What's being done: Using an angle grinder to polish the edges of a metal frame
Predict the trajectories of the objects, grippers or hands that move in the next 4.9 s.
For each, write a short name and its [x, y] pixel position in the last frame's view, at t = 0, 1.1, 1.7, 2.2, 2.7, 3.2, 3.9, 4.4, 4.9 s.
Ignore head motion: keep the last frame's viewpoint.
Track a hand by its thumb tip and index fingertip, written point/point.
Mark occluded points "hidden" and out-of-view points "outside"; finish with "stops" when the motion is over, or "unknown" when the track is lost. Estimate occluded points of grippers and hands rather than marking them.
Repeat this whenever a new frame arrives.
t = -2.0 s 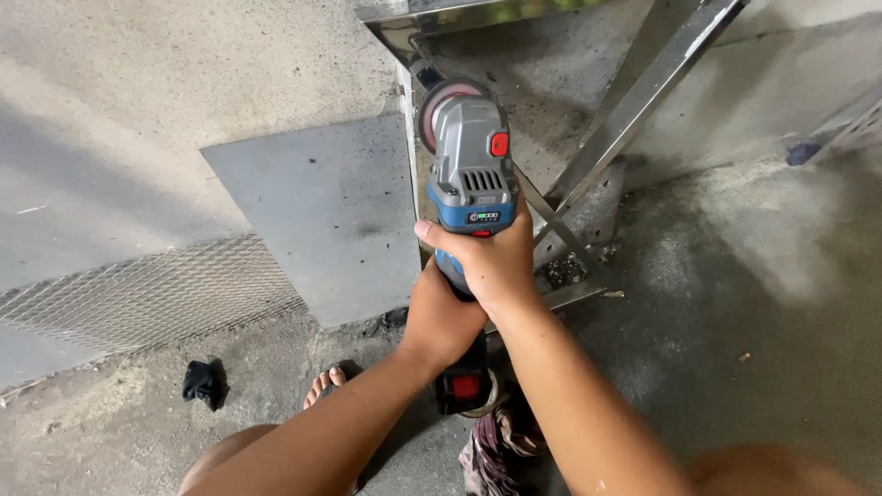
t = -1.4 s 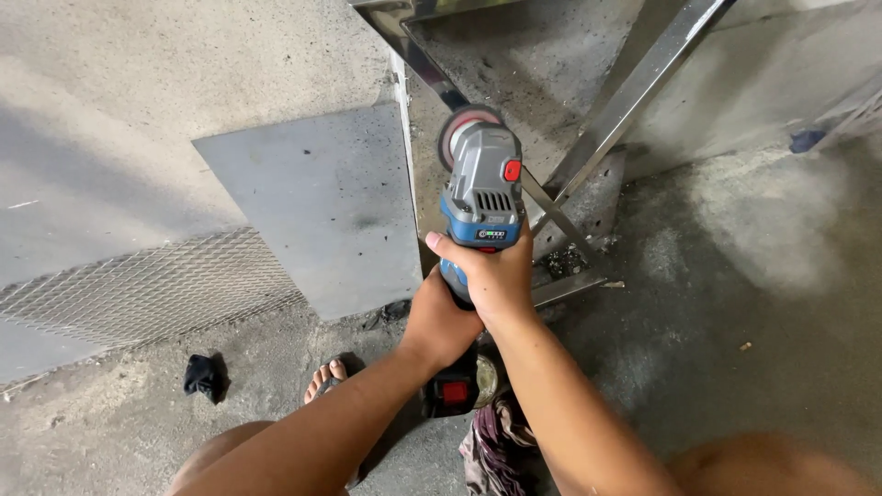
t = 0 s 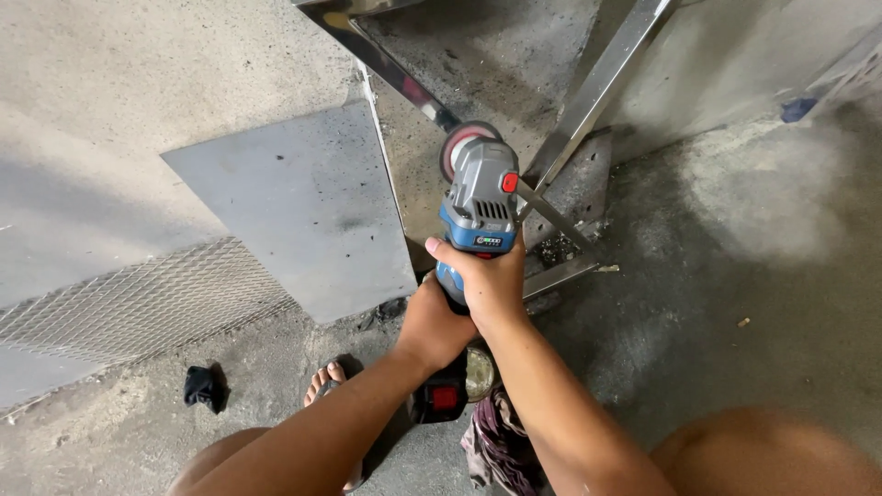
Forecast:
blue and gray cordless angle grinder: [478, 230] [468, 224] [472, 229] [484, 247] [478, 245] [495, 244] [476, 236] [502, 248] [500, 258]
right hand: [426, 246]/[470, 215] [421, 242]/[465, 203] [426, 246]/[474, 213] [442, 265]/[486, 234] [437, 265]/[480, 226] [451, 262]/[492, 233] [429, 251]/[476, 215] [454, 253]/[491, 240] [454, 263]/[491, 250]

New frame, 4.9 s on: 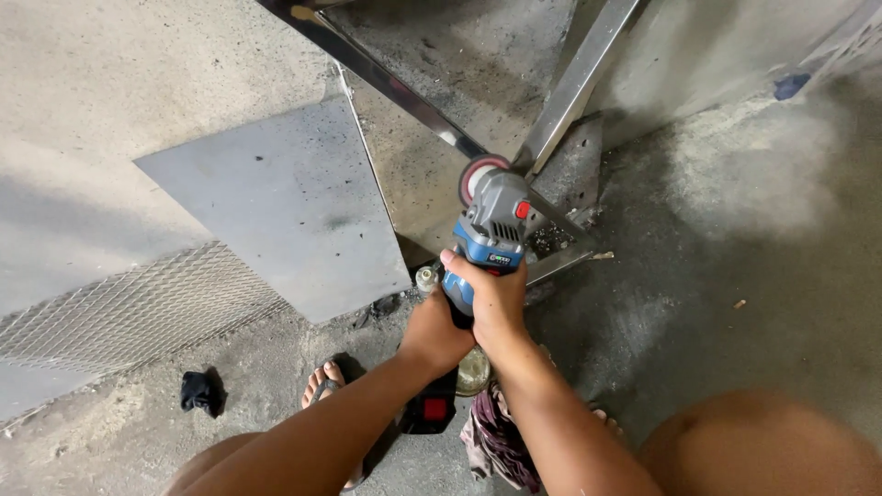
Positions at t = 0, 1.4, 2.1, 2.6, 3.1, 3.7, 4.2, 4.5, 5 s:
blue and gray cordless angle grinder: [487, 247] [479, 234] [476, 237] [460, 208] [467, 220] [438, 193] [458, 215] [475, 232] [499, 257]
left hand: [490, 318]/[453, 287] [492, 313]/[455, 290] [497, 313]/[462, 291] [493, 305]/[459, 285] [492, 312]/[457, 292] [480, 301]/[446, 283] [485, 318]/[451, 300] [494, 328]/[460, 308] [499, 341]/[467, 318]
right hand: [438, 254]/[476, 239] [426, 246]/[466, 226] [425, 247]/[462, 223] [408, 230]/[450, 193] [415, 242]/[453, 204] [383, 216]/[427, 158] [402, 235]/[444, 192] [430, 251]/[464, 218] [455, 259]/[484, 244]

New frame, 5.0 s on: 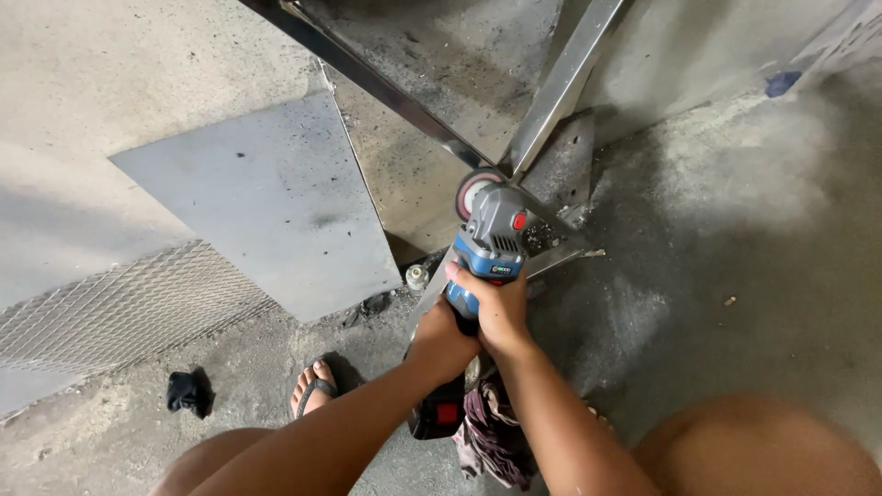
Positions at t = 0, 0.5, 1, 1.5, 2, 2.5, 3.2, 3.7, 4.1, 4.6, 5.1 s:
blue and gray cordless angle grinder: [488, 258] [500, 265] [504, 252] [504, 249] [498, 247] [502, 247] [498, 254] [491, 257] [481, 247] [473, 244] [478, 251]
left hand: [488, 342]/[456, 319] [486, 331]/[454, 310] [488, 330]/[456, 309] [484, 325]/[455, 300] [472, 318]/[446, 292] [475, 320]/[445, 287] [472, 326]/[441, 295] [472, 327]/[440, 297] [472, 322]/[440, 296] [463, 315]/[431, 288] [467, 325]/[431, 302]
right hand: [443, 260]/[473, 245] [468, 257]/[486, 259] [466, 251]/[487, 249] [468, 242]/[487, 242] [461, 246]/[479, 242] [468, 244]/[477, 243] [456, 258]/[469, 250] [449, 258]/[466, 251] [435, 256]/[462, 242] [422, 253]/[449, 236] [432, 263]/[452, 248]

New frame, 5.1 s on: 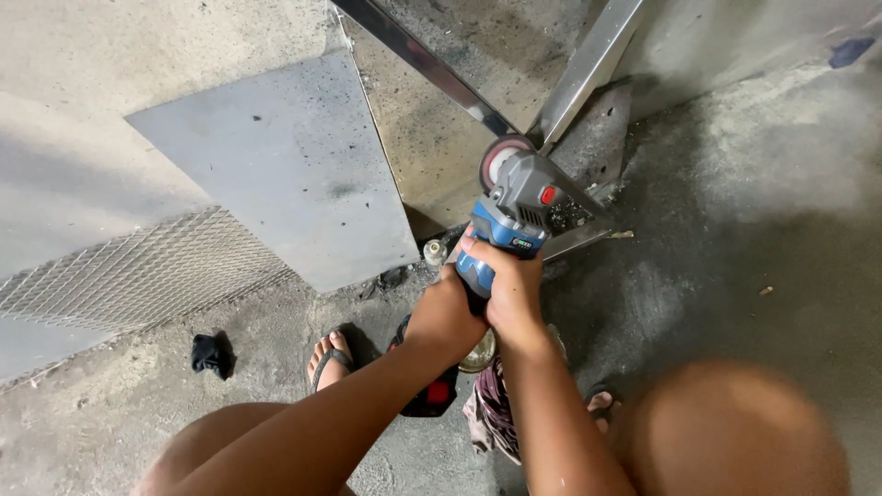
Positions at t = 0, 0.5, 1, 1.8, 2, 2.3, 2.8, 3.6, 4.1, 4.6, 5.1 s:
blue and gray cordless angle grinder: [506, 230] [507, 224] [526, 231] [533, 224] [526, 223] [525, 224] [522, 221] [519, 226] [518, 217] [529, 227] [534, 224]
left hand: [491, 306]/[454, 280] [492, 297]/[456, 272] [500, 305]/[466, 283] [503, 298]/[472, 272] [503, 294]/[469, 271] [502, 297]/[469, 275] [499, 296]/[467, 274] [501, 298]/[469, 276] [499, 294]/[469, 272] [498, 300]/[471, 275] [507, 294]/[476, 272]
right hand: [457, 241]/[479, 226] [459, 234]/[481, 219] [484, 238]/[500, 230] [489, 226]/[503, 218] [483, 227]/[499, 218] [482, 229]/[501, 217] [478, 225]/[498, 214] [476, 231]/[501, 217] [473, 219]/[502, 204] [492, 222]/[505, 223] [495, 218]/[514, 216]

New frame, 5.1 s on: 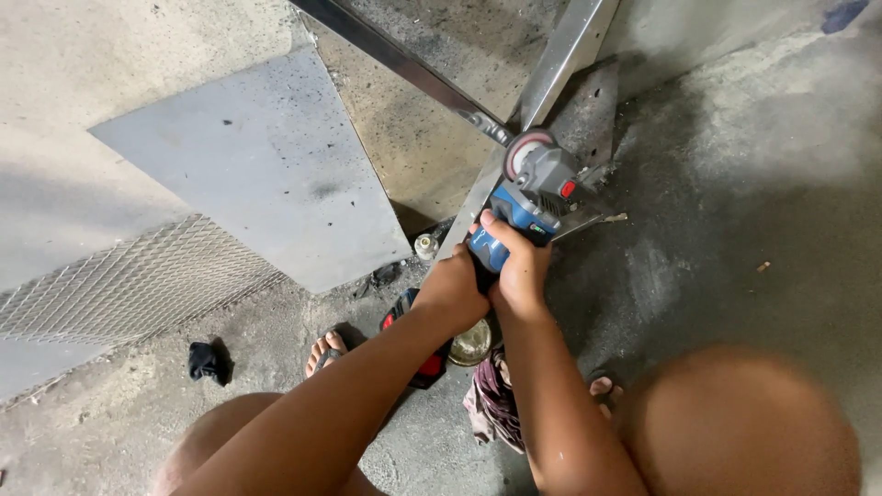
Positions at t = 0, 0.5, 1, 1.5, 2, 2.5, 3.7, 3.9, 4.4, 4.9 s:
blue and gray cordless angle grinder: [520, 215] [521, 214] [510, 213] [486, 196] [478, 189] [482, 203] [463, 195] [469, 208] [445, 176] [450, 184]
left hand: [497, 288]/[465, 266] [499, 290]/[466, 265] [490, 287]/[460, 265] [478, 276]/[445, 249] [474, 274]/[440, 242] [482, 286]/[448, 262] [478, 281]/[441, 248] [474, 291]/[441, 260] [481, 258]/[438, 229] [487, 266]/[448, 242]
right hand: [478, 211]/[499, 208] [480, 215]/[500, 210] [462, 221]/[483, 211] [429, 211]/[461, 190] [416, 206]/[454, 185] [417, 220]/[457, 197] [407, 221]/[449, 182] [419, 231]/[455, 200] [390, 212]/[428, 161] [397, 221]/[427, 173]

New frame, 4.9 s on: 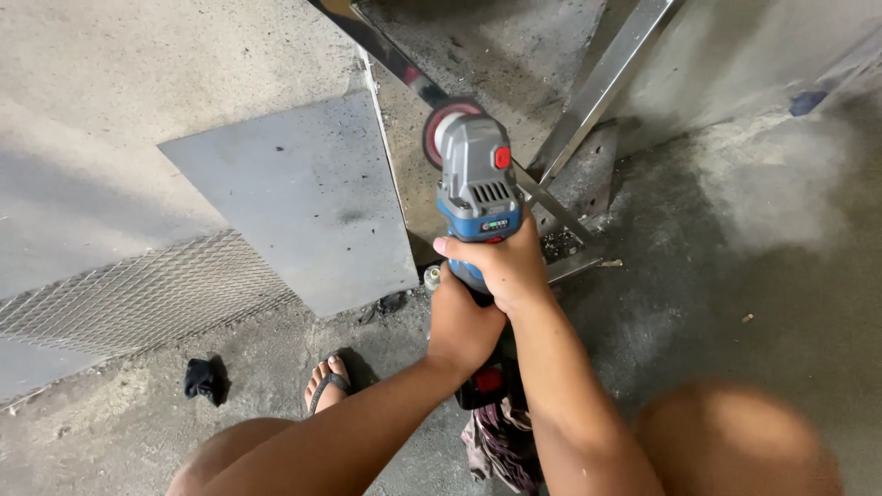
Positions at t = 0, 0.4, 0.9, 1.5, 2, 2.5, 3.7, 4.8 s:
blue and gray cordless angle grinder: [480, 215] [487, 227] [493, 227] [513, 246] [516, 232] [538, 246] [539, 254] [540, 261]
left hand: [509, 291]/[471, 267] [514, 301]/[472, 277] [516, 298]/[475, 275] [508, 319]/[471, 297] [509, 306]/[471, 280] [508, 317]/[478, 290] [512, 323]/[479, 303] [506, 337]/[481, 300]
right hand: [431, 244]/[459, 204] [442, 255]/[472, 212] [447, 253]/[477, 214] [462, 262]/[489, 239] [465, 248]/[489, 229] [498, 251]/[512, 245] [506, 261]/[521, 254] [506, 262]/[511, 260]

